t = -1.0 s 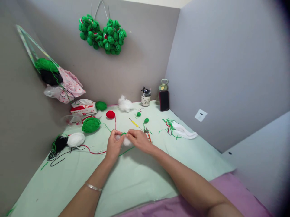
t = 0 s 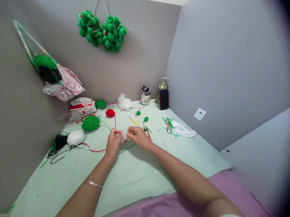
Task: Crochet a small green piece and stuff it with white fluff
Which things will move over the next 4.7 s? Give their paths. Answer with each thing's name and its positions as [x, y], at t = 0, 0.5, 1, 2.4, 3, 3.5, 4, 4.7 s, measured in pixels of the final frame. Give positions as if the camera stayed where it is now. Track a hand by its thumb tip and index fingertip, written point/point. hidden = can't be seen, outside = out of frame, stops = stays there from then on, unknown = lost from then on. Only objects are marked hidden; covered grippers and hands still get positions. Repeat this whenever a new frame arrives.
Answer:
left hand: [123, 130]/[123, 128] [123, 129]/[122, 126] [127, 131]/[123, 132] [126, 130]/[122, 132] [121, 129]/[120, 127] [125, 131]/[119, 132] [128, 131]/[123, 132] [129, 132]/[123, 132]
right hand: [128, 136]/[129, 137] [127, 136]/[127, 139] [129, 134]/[131, 136] [128, 134]/[130, 137] [125, 135]/[126, 138] [127, 130]/[129, 133] [129, 133]/[130, 137] [129, 132]/[130, 135]

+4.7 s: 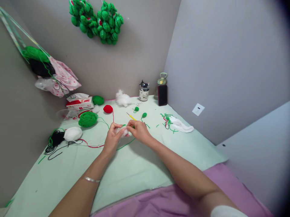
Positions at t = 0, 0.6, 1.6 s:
left hand: [126, 128]/[120, 128] [123, 127]/[119, 128] [119, 125]/[119, 123]

